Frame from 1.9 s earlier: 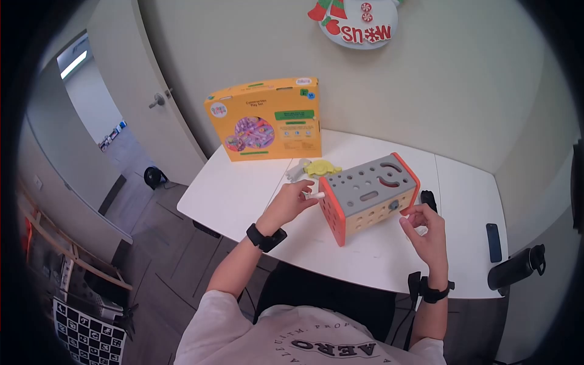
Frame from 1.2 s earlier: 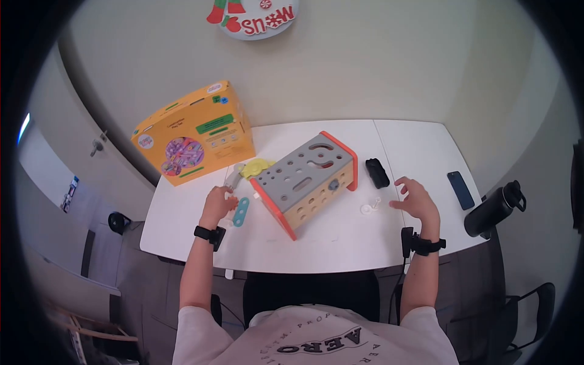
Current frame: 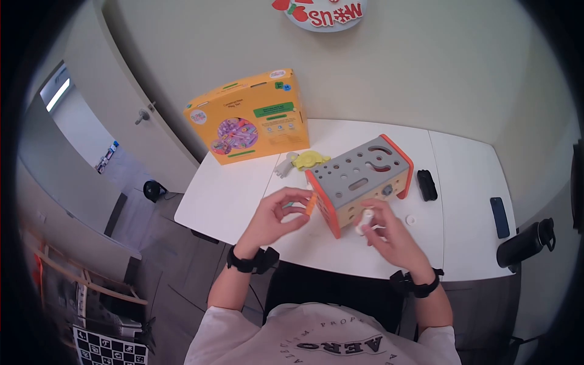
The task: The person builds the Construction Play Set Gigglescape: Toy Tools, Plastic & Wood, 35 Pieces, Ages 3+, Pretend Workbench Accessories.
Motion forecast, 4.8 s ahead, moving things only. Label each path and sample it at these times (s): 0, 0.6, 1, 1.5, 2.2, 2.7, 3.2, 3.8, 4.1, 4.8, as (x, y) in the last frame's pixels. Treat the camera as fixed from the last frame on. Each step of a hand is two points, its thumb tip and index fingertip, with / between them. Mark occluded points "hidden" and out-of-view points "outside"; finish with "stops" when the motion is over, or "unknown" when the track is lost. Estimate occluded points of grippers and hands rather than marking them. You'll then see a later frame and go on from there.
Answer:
orange toy gear: (311, 204) (348, 234) (360, 235) (371, 213) (363, 207) (363, 206) (363, 207) (362, 208) (356, 207) (347, 178)
white toy bolt: (365, 221) (358, 222) (353, 223) (371, 210) (369, 211) (369, 211) (368, 212) (366, 213) (359, 211) (344, 179)
gray toy bolt: (387, 191) (387, 191) (387, 191) (388, 189) (387, 193) (387, 193) (386, 193) (386, 197) (382, 196) (373, 178)
left hand: (305, 219)/(309, 196) (339, 251)/(348, 226) (345, 241)/(339, 202) (338, 220)/(342, 194) stops
right hand: (363, 226)/(362, 206) (349, 244)/(351, 226) (359, 241)/(360, 223) (368, 223)/(374, 209) (387, 200)/(398, 199) (385, 196)/(394, 197) (384, 196)/(393, 196) (384, 202)/(394, 202) (375, 218)/(376, 204) (373, 199)/(376, 184)

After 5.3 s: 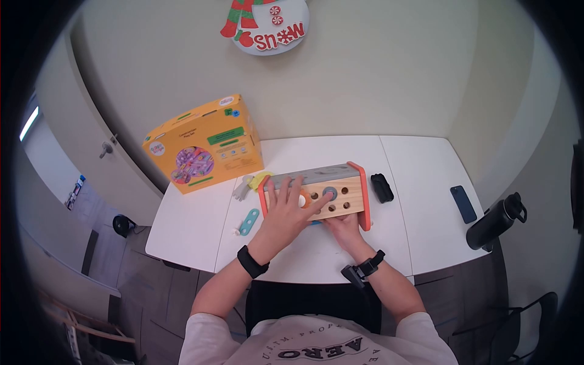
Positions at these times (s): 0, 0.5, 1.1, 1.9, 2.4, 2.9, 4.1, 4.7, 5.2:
right hand: (323, 212)/(327, 196) (327, 210)/(330, 193) (328, 209)/(333, 191) (327, 206)/(336, 183) (325, 211)/(334, 190) (321, 216)/(327, 195) stops

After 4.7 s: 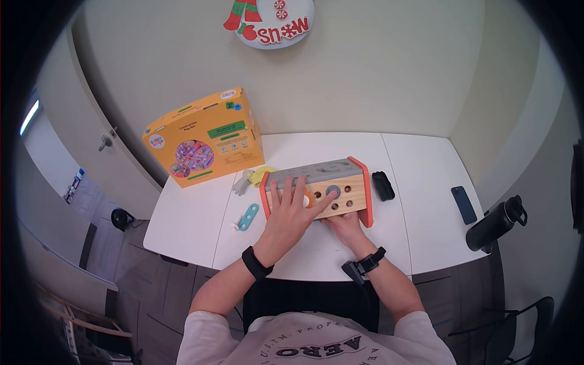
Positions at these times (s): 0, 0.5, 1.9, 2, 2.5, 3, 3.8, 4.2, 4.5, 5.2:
wooden toy toolbox with red ends: (317, 191) (317, 190) (316, 190) (316, 189) (316, 189) (318, 190) (320, 197) (317, 207) (314, 209) (317, 219)
orange toy gear: (309, 197) (310, 196) (310, 197) (310, 197) (309, 194) hidden hidden (298, 193) (294, 193) hidden
white toy bolt: (306, 200) (306, 199) (306, 200) (306, 199) (305, 198) (302, 175) hidden hidden hidden hidden
gray toy bolt: (333, 192) (333, 191) (332, 190) (332, 190) (332, 189) (331, 177) (329, 178) (315, 178) (312, 180) hidden
left hand: (307, 212)/(334, 193) (307, 212)/(333, 192) (308, 210)/(333, 191) (308, 209)/(333, 191) (307, 210)/(331, 190) (305, 205)/(331, 176) (312, 212)/(330, 178) (308, 213)/(315, 178) (305, 211)/(310, 180) (294, 217)/(291, 204)
right hand: (323, 211)/(327, 193) (323, 211)/(326, 194) (324, 210)/(326, 192) (325, 210)/(326, 192) (324, 211)/(324, 194) (323, 203)/(327, 191) (325, 202)/(332, 185) (322, 206)/(325, 185) (325, 207)/(330, 203) (317, 207)/(314, 209)

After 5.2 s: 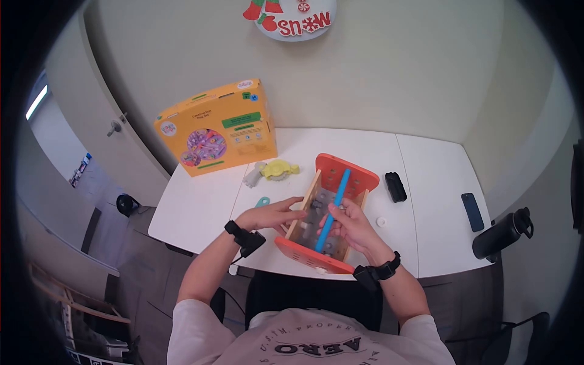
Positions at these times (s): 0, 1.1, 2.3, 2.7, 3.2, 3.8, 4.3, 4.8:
wooden toy toolbox with red ends: (329, 216) (319, 222) (315, 222) (315, 222) (313, 221) (296, 208) (298, 195) (289, 182)
orange toy gear: hidden hidden hidden hidden hidden (262, 219) (263, 201) (257, 190)
white toy bolt: hidden (299, 240) (295, 238) (295, 238) (293, 237) (258, 222) (259, 202) hidden
white toy bolt: (321, 269) (330, 273) (325, 271) (326, 270) (322, 270) hidden hidden (299, 259)
gray toy bolt: hidden (294, 215) (294, 213) (294, 212) (293, 212) (267, 194) (272, 175) (255, 167)
left hand: (306, 213)/(303, 199) (294, 229)/(291, 213) (292, 226)/(294, 215) (290, 226)/(293, 215) (292, 226)/(291, 217) (281, 230)/(280, 203) (285, 213)/(268, 175) (271, 191)/(256, 173)
right hand: (331, 204)/(327, 205) (309, 225)/(304, 210) (301, 218)/(304, 206) (304, 228)/(305, 216) (322, 207)/(313, 203) (301, 218)/(298, 203) (317, 209)/(317, 187) (310, 270)/(313, 251)

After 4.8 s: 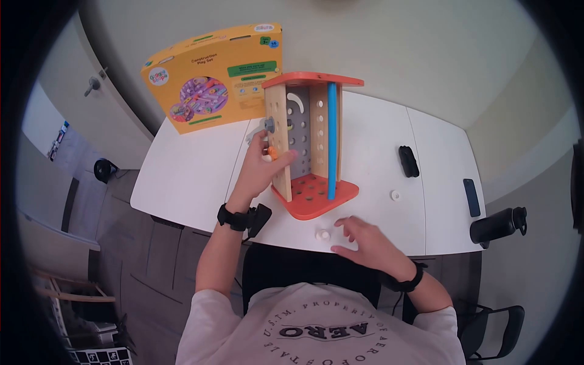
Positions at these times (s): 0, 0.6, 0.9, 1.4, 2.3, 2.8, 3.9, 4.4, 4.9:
wooden toy toolbox with red ends: (312, 146) (309, 155) (317, 163) (320, 167) (345, 155) (349, 172) (325, 162) (322, 180) (321, 177)
orange toy gear: (273, 152) (269, 164) hidden hidden hidden hidden (293, 185) hidden hidden
white toy bolt: (323, 235) hidden hidden hidden (334, 231) (324, 227) (331, 224) (334, 221) (336, 219)
gray toy bolt: (273, 124) (276, 139) (284, 147) (288, 153) (326, 123) (331, 133) (294, 146) (292, 161) (294, 166)
left hand: (294, 155)/(270, 132) (282, 164)/(276, 149) (288, 172)/(286, 154) (295, 174)/(293, 161) (341, 163)/(307, 147) (355, 166)/(324, 167) (313, 162)/(298, 170) (296, 187)/(292, 169) (295, 183)/(297, 178)
right hand: (336, 248)/(338, 227) (324, 230)/(320, 222) (325, 227)/(321, 207) (331, 236)/(326, 231) (330, 232)/(322, 234) (325, 229)/(314, 231) (333, 230)/(338, 225) (344, 228)/(345, 216) (339, 235)/(350, 222)

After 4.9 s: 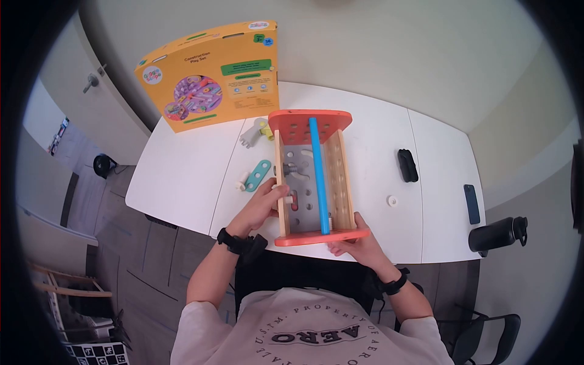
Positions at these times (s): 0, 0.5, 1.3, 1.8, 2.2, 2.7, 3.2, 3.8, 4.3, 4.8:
wooden toy toolbox with red ends: (314, 181) (325, 185) (329, 187) stops
white toy bolt: (329, 224) (328, 234) (323, 242) (323, 242) (323, 242) (328, 240) hidden hidden hidden hidden
gray toy bolt: (287, 169) (300, 175) (314, 173) stops
left hand: (286, 187)/(290, 181) (298, 185)/(296, 192) (299, 251)/(308, 208) (295, 234)/(298, 219) (304, 247)/(306, 236) (318, 274)/(319, 251) (306, 267)/(325, 245) (320, 271)/(348, 240) stops
right hand: (330, 242)/(342, 228) (328, 254)/(338, 239) (391, 216)/(399, 197) (386, 210)/(386, 197) (377, 201)/(377, 190) (334, 213)/(333, 211) (330, 224)/(329, 224) (332, 221)/(328, 223) (341, 231)/(335, 224) (341, 233)/(333, 227)

